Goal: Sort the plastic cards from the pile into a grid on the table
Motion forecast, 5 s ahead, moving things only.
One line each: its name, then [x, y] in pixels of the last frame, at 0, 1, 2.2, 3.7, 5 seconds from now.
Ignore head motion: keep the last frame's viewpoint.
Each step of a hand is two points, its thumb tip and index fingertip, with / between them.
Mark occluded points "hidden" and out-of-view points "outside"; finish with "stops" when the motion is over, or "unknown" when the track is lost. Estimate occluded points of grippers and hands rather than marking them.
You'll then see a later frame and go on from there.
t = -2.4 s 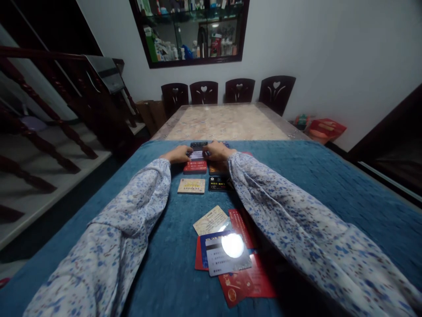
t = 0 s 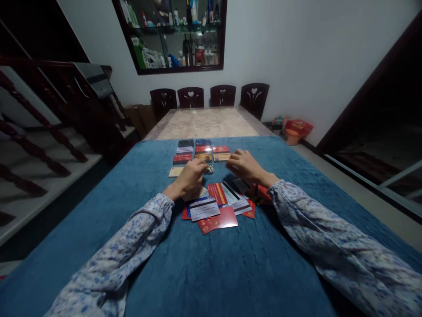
red card with yellow stripe: [218, 194] [217, 191] [225, 190] [226, 188] [220, 182]
left hand: [205, 169]/[209, 172] [212, 185]/[212, 181] [222, 194]/[223, 198] [223, 193]/[225, 189] [207, 185]/[214, 190]
right hand: [227, 166]/[227, 169] [223, 192]/[216, 188] [230, 184]/[220, 180] [228, 187]/[222, 187] [229, 178]/[224, 180]

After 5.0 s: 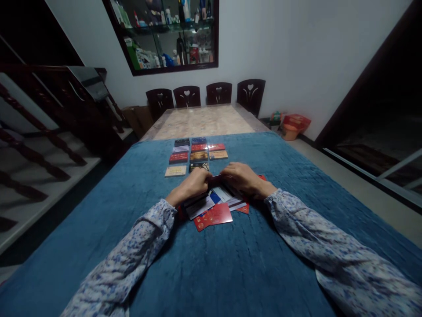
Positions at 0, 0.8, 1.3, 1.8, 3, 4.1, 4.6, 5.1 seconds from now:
red card with yellow stripe: [215, 180] [216, 177] [215, 175] [216, 171] [183, 159] stops
left hand: [203, 183]/[210, 188] [205, 179]/[214, 176] [202, 179]/[211, 174] [203, 177]/[213, 168] [175, 166]/[181, 155] [172, 164]/[177, 161] stops
right hand: [225, 176]/[220, 178] [225, 178]/[220, 172] [226, 179]/[218, 168] [225, 175]/[218, 166] [193, 163]/[190, 156] [187, 162]/[187, 159] [187, 163]/[186, 159] [187, 162]/[185, 156]

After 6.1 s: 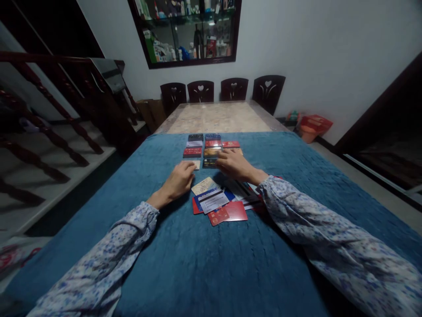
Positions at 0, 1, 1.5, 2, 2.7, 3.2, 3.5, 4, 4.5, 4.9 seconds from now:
pale lavender card with black stripe: [213, 200] [212, 201] [213, 201] [213, 198] [214, 190] [217, 188] [221, 186] [214, 189] [210, 191] [211, 191]
left hand: [192, 175]/[199, 170] [208, 208]/[210, 198] [207, 211]/[209, 207] [204, 203]/[210, 203] [200, 194]/[210, 190] [205, 196]/[210, 195] [205, 192]/[209, 186] [210, 194]/[214, 190] [198, 193]/[203, 186] [197, 194]/[203, 187]
right hand: [216, 165]/[217, 168] [220, 204]/[216, 194] [222, 205]/[217, 199] [221, 196]/[217, 195] [223, 190]/[225, 195] [226, 182]/[223, 182] [227, 180]/[220, 178] [218, 189]/[213, 186] [225, 188]/[217, 185] [225, 190]/[215, 183]

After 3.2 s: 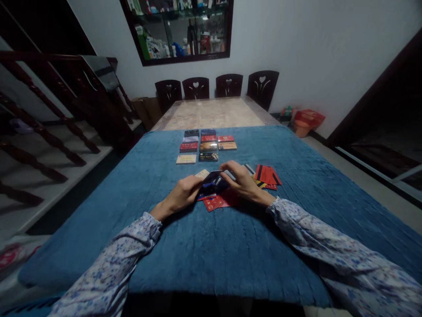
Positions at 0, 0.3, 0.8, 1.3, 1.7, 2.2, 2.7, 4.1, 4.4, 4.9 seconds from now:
pale lavender card with black stripe: [212, 178] [215, 175] [208, 179] [206, 181] [206, 182] [206, 179] [207, 177] [191, 147] [190, 142] [190, 138]
left hand: [201, 186]/[206, 186] [201, 183]/[205, 177] [205, 184]/[210, 180] [194, 184]/[199, 177] [194, 185]/[199, 179] [194, 183]/[200, 177] [195, 184]/[201, 175] [185, 155]/[189, 146] [183, 148]/[187, 141] [185, 144]/[186, 140]
right hand: [221, 173]/[218, 173] [221, 170]/[215, 169] [213, 179]/[208, 176] [220, 179]/[212, 177] [220, 181]/[211, 175] [217, 183]/[211, 172] [220, 181]/[212, 172] [201, 153]/[198, 146] [200, 146]/[197, 142] [199, 142]/[197, 139]

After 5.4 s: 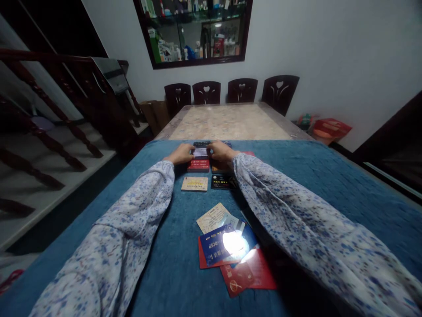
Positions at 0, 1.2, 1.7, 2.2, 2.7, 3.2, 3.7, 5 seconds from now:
left hand: [193, 157]/[195, 155] [193, 156]/[196, 155] [192, 155]/[195, 156] [191, 164]/[194, 167] [199, 178]/[202, 181] [206, 198]/[211, 201] [216, 236]/[215, 229] [209, 225]/[210, 228]
right hand: [211, 156]/[208, 154] [210, 156]/[209, 154] [212, 154]/[209, 155] [216, 163]/[215, 165] [226, 174]/[227, 177] [236, 193]/[236, 197] [231, 225]/[225, 221] [237, 245]/[228, 245]

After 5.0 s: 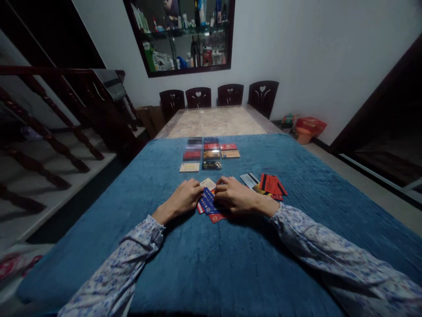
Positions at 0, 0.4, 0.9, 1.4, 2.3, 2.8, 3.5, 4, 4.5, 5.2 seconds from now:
dark blue card with white lettering: [207, 202] [211, 205] [213, 203] [210, 197] [212, 197] [211, 195] [213, 193] [214, 182] [212, 161] [212, 141]
left hand: [201, 194]/[202, 198] [207, 201]/[215, 196] [206, 203]/[205, 204] [209, 204]/[205, 198] [209, 205]/[207, 194] [209, 203]/[208, 193] [207, 202]/[208, 191] [206, 190]/[209, 178] [205, 169]/[209, 158] [207, 147]/[208, 143]
right hand: [220, 203]/[214, 205] [221, 198]/[212, 197] [219, 199]/[207, 197] [213, 201]/[217, 195] [222, 202]/[216, 191] [222, 199]/[217, 191] [225, 200]/[218, 189] [225, 188]/[218, 175] [222, 167]/[215, 158] [222, 145]/[218, 141]

